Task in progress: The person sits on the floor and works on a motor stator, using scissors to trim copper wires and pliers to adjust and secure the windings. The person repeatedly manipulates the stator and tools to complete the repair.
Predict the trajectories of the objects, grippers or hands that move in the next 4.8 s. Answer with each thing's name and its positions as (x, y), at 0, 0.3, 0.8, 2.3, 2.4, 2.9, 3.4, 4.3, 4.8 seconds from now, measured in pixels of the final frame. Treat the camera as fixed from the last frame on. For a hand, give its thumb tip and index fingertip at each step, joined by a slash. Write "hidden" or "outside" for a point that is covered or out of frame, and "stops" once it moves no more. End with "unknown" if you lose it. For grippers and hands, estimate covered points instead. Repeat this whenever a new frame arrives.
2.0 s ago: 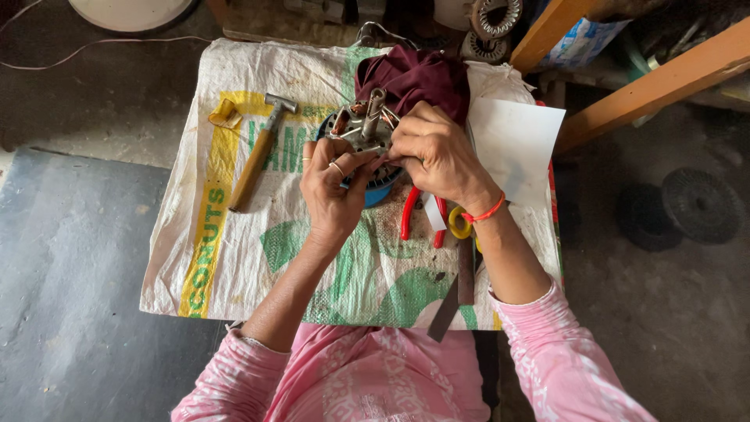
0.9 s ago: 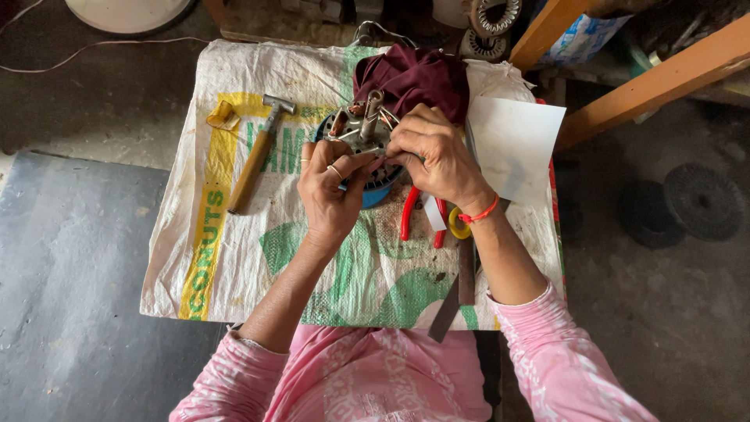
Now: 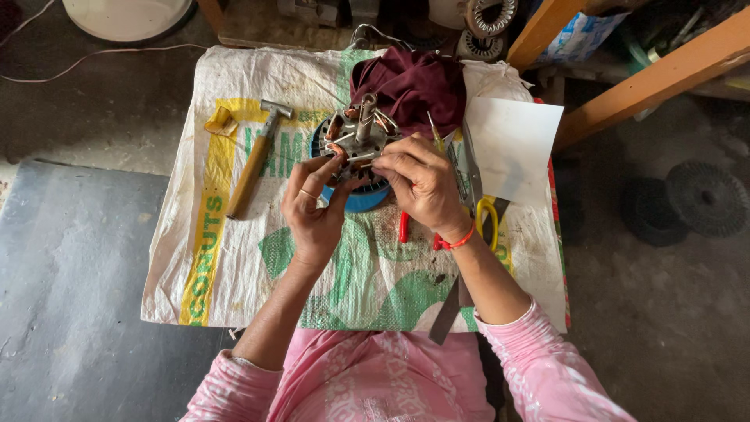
left hand: (357, 180)/(342, 155) (352, 186)/(345, 165) (366, 198)/(353, 166) (351, 173)/(358, 162) (353, 173)/(357, 163) (356, 172)/(358, 164) (325, 215)/(328, 206) (354, 165)/(353, 158) (364, 147)/(364, 136)
right hand: (376, 167)/(378, 160) (374, 167)/(377, 161) (376, 166)/(378, 159) (378, 168)/(377, 163) (378, 168)/(378, 162) (377, 166)/(372, 158) (453, 167)/(450, 165) (430, 181)/(434, 181) (430, 181)/(434, 181)

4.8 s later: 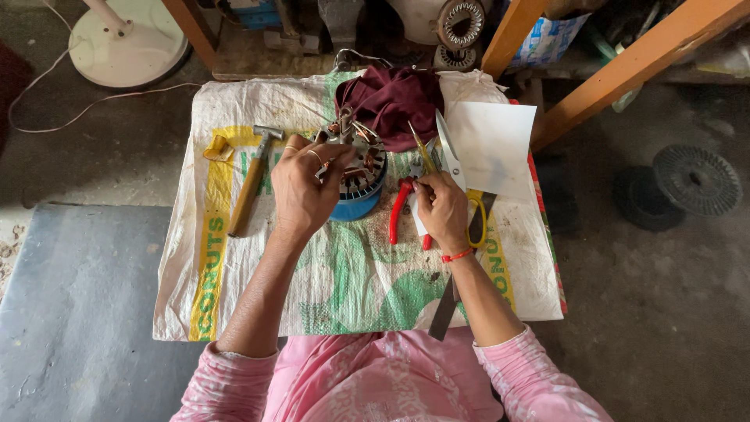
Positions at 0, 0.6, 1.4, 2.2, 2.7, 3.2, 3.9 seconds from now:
left hand: (347, 154)/(347, 145) (351, 155)/(355, 150) (343, 170)/(353, 151) (338, 171)/(348, 157) stops
right hand: (416, 183)/(421, 183) (417, 184)/(421, 183) (374, 163)/(377, 151) (360, 161)/(366, 159) (358, 159)/(357, 150) stops

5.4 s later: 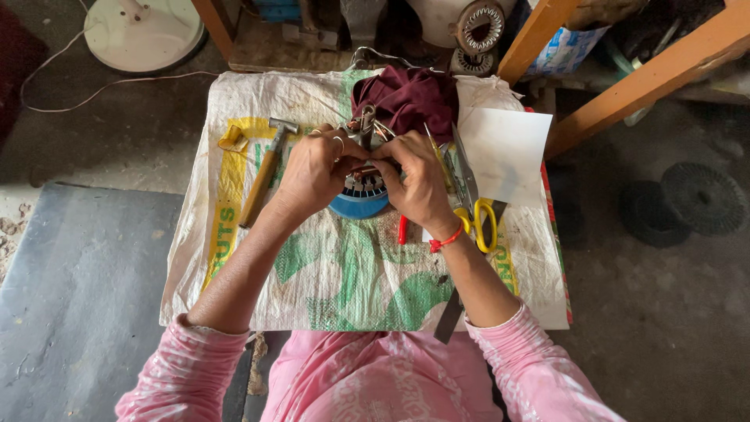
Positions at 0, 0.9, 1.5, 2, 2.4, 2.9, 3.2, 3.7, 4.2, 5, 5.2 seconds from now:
left hand: (354, 160)/(365, 155) (341, 160)/(356, 157) (344, 157)/(356, 159) (352, 166)/(361, 156) (357, 166)/(366, 157) (354, 167)/(366, 159) (356, 167)/(364, 162) (342, 156)/(351, 143) (350, 177)/(348, 161) (344, 173)/(343, 164) (347, 171)/(342, 166)
right hand: (377, 162)/(378, 158) (376, 162)/(376, 159) (378, 166)/(375, 161) (380, 158)/(378, 150) (382, 159)/(385, 158) (379, 163)/(383, 157) (380, 165)/(382, 158) (367, 166)/(372, 151) (360, 169)/(363, 160) (352, 166)/(362, 163) (358, 165)/(367, 161)

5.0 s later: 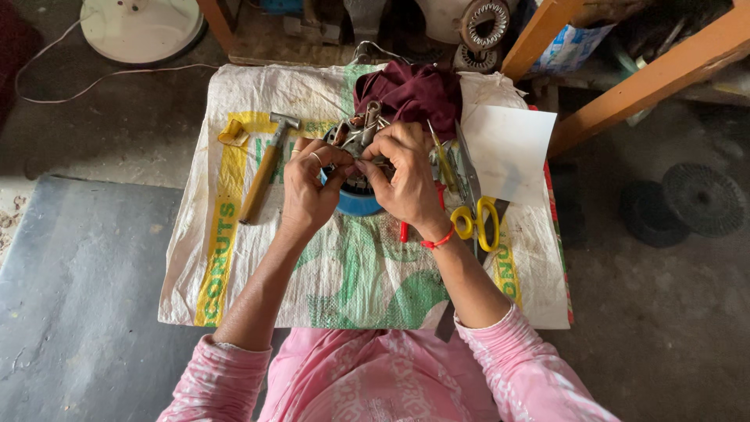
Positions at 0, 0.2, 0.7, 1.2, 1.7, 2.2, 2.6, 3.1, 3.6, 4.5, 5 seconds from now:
left hand: (347, 170)/(346, 161) (350, 168)/(345, 163) (353, 167)/(355, 157) (356, 167)/(354, 159) (356, 167)/(352, 158) (355, 169)/(355, 153) (354, 168)/(354, 156) (353, 175)/(347, 155) (345, 185)/(343, 169) (348, 186)/(352, 162) (351, 188)/(359, 158)
right hand: (356, 163)/(367, 160) (362, 163)/(371, 159) (374, 155)/(371, 153) (368, 161)/(369, 153) (372, 162)/(374, 154) (371, 166)/(371, 154) (368, 167)/(369, 155) (378, 161)/(379, 154) (370, 170)/(367, 160) (370, 163)/(361, 154) (372, 159)/(362, 151)

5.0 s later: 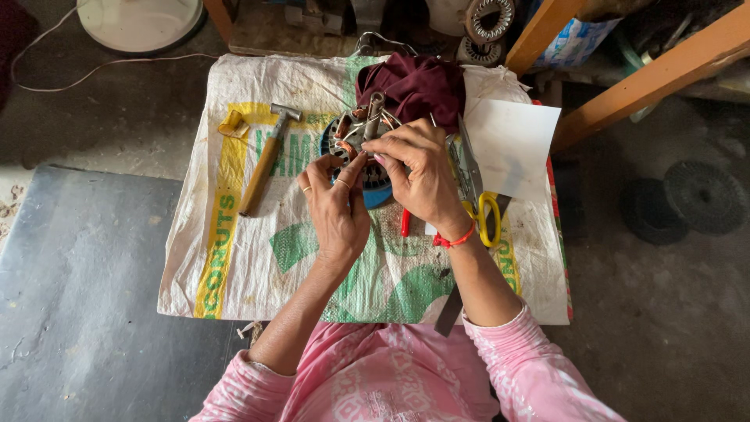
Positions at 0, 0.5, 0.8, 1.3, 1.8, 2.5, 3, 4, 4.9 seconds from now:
right hand: (375, 154)/(365, 145) (373, 157)/(364, 152) (376, 158)/(361, 152) (379, 159)/(359, 147) (382, 158)/(372, 149) (375, 153)/(371, 149) (370, 150)/(379, 151) stops

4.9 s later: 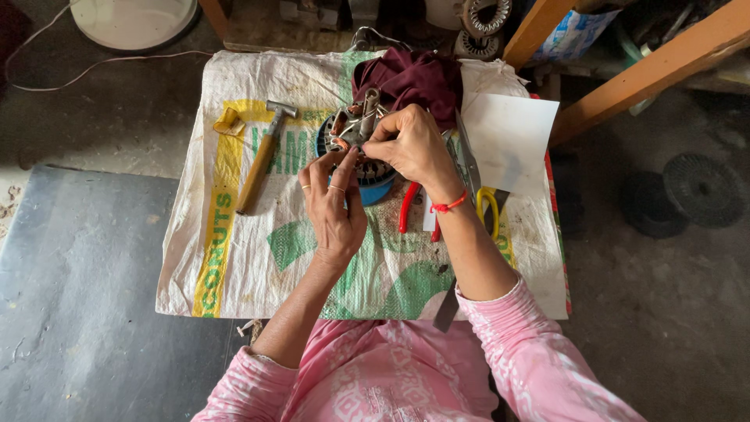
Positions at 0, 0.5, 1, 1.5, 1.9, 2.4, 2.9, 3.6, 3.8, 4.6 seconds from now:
left hand: (348, 179)/(355, 149) (354, 181)/(357, 153) (351, 168)/(350, 143) (357, 172)/(365, 147) (358, 171)/(366, 148) (366, 166)/(363, 157) (365, 168)/(362, 161) (337, 185)/(336, 166) (303, 195)/(289, 176) (325, 197)/(306, 165)
right hand: (367, 146)/(377, 148) (365, 150)/(375, 149) (380, 160)/(379, 141) (376, 162)/(375, 150) (376, 160)/(375, 151) (379, 159)/(374, 152) (377, 168)/(372, 156) (454, 192)/(468, 175) (452, 197)/(467, 179) (423, 150)/(410, 110)

